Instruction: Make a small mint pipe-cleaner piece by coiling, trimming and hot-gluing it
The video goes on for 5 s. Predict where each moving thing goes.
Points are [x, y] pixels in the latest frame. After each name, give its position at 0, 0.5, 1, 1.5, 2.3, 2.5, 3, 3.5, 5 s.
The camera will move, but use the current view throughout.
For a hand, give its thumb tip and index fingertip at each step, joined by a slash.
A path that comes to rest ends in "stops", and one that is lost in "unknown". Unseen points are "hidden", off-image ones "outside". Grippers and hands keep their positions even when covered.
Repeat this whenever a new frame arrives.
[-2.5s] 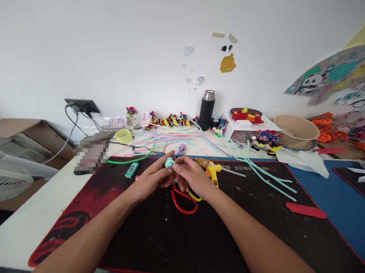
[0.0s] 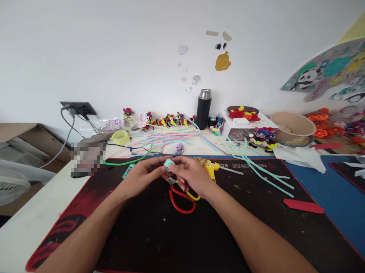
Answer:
left hand: [169, 167]/[175, 160] [172, 168]/[176, 160] [171, 170]/[178, 159] [172, 169]/[177, 158] [167, 164]/[169, 153] [165, 164]/[167, 153] [165, 167]/[170, 153] stops

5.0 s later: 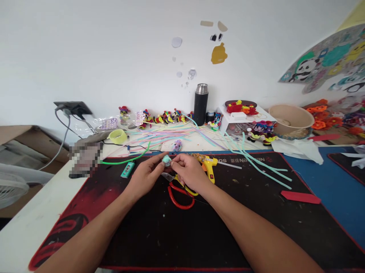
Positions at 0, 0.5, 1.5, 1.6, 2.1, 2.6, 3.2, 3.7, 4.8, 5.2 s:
mint and pink coiled pipe-cleaner piece: [167, 161] [168, 161] [165, 159] [165, 160] [167, 160] [166, 161] [166, 169] [166, 163] [167, 162] [168, 161]
left hand: [168, 161]/[170, 152] [169, 160]/[173, 154] [169, 162]/[167, 150] [170, 163]/[168, 151] [170, 167]/[166, 153] [170, 166]/[169, 157] [167, 162]/[170, 159] [165, 158]/[164, 160] [166, 158]/[166, 164] [171, 171]/[169, 156]
right hand: [170, 162]/[173, 165] [170, 162]/[173, 165] [170, 157]/[173, 160] [169, 159]/[172, 161] [170, 157]/[172, 159] [165, 159]/[167, 162] [164, 160]/[169, 168] [166, 158]/[170, 162] [167, 157]/[171, 161] [170, 154]/[174, 161]

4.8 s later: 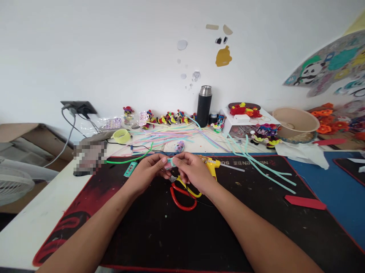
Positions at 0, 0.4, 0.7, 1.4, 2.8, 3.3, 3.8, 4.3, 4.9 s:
mint and pink coiled pipe-cleaner piece: [170, 163] [172, 162] [172, 160] [171, 160] [141, 140] [143, 141] [146, 143] [153, 145] [154, 147]
left hand: [170, 158]/[169, 165] [174, 172]/[173, 156] [171, 166]/[170, 159] [172, 164]/[171, 158] [142, 141]/[142, 138] [142, 140]/[144, 140] [146, 142]/[147, 141] [153, 147]/[152, 144] [156, 147]/[153, 146]
right hand: [171, 158]/[174, 162] [173, 154]/[178, 162] [175, 152]/[177, 162] [172, 157]/[175, 160] [175, 141]/[177, 145] [171, 140]/[170, 138] [169, 138]/[170, 139] [219, 145]/[221, 150] [264, 131]/[262, 138]

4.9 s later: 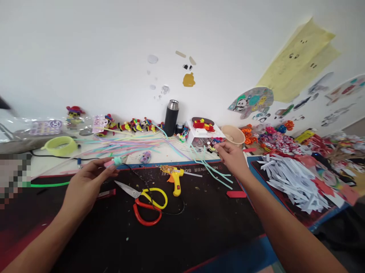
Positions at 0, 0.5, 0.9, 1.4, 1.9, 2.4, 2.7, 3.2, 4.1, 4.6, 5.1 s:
mint and pink coiled pipe-cleaner piece: [115, 162] [117, 163] [118, 163] [122, 167] [128, 184] [124, 174] [125, 176] [128, 180] [130, 191] stops
long mint pipe cleaner: [211, 168] [207, 167] [208, 166] [187, 174] [140, 211] [138, 205] [144, 201] [139, 213] [148, 209] stops
left hand: [119, 163]/[114, 159] [122, 163]/[115, 161] [122, 164]/[116, 161] [121, 168]/[124, 159] [120, 182]/[137, 172] [119, 173]/[126, 173] [120, 173]/[126, 177] [123, 178]/[136, 176] [126, 184]/[136, 188] [128, 186]/[138, 188] [127, 187]/[136, 191]
right hand: [215, 145]/[214, 150] [195, 158]/[196, 158] [196, 157]/[196, 159] [179, 161]/[184, 166] [129, 188]/[136, 195] [135, 180]/[135, 197] [134, 185]/[142, 204] [125, 203]/[134, 220] [184, 177]/[186, 187] [173, 182]/[178, 186] [176, 172]/[177, 181]

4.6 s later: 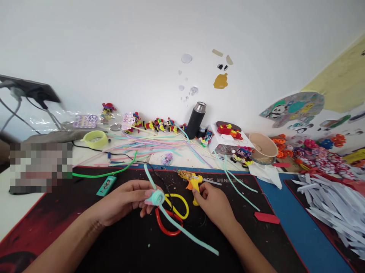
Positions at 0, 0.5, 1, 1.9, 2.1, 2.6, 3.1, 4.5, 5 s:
mint and pink coiled pipe-cleaner piece: [157, 198] [157, 199] [152, 202] [147, 203] stops
long mint pipe cleaner: [173, 221] [173, 223] [160, 218] [152, 209] stops
yellow hot glue gun: [194, 184] [201, 181] [188, 170] [180, 172] [181, 172] [180, 171] [180, 172] hidden hidden
left hand: [155, 192]/[163, 194] [155, 193]/[161, 197] [149, 195]/[159, 199] [146, 194]/[155, 201] stops
right hand: [194, 190]/[200, 195] [201, 182]/[200, 191] [189, 171]/[182, 182] [178, 174]/[168, 187] [178, 175]/[173, 190] [176, 175]/[177, 198] [175, 176]/[181, 205] unknown

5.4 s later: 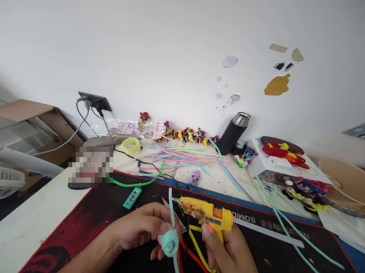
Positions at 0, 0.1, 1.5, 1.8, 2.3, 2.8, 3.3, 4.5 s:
mint and pink coiled pipe-cleaner piece: [169, 243] [169, 241] [171, 250] [171, 251] [171, 252] [171, 252] [170, 255] [169, 247]
left hand: [168, 230]/[178, 241] [168, 230]/[176, 240] [171, 238]/[181, 249] [171, 238]/[180, 249] [171, 239]/[180, 250] [170, 239]/[179, 251] [170, 241]/[179, 255] [169, 235]/[178, 246]

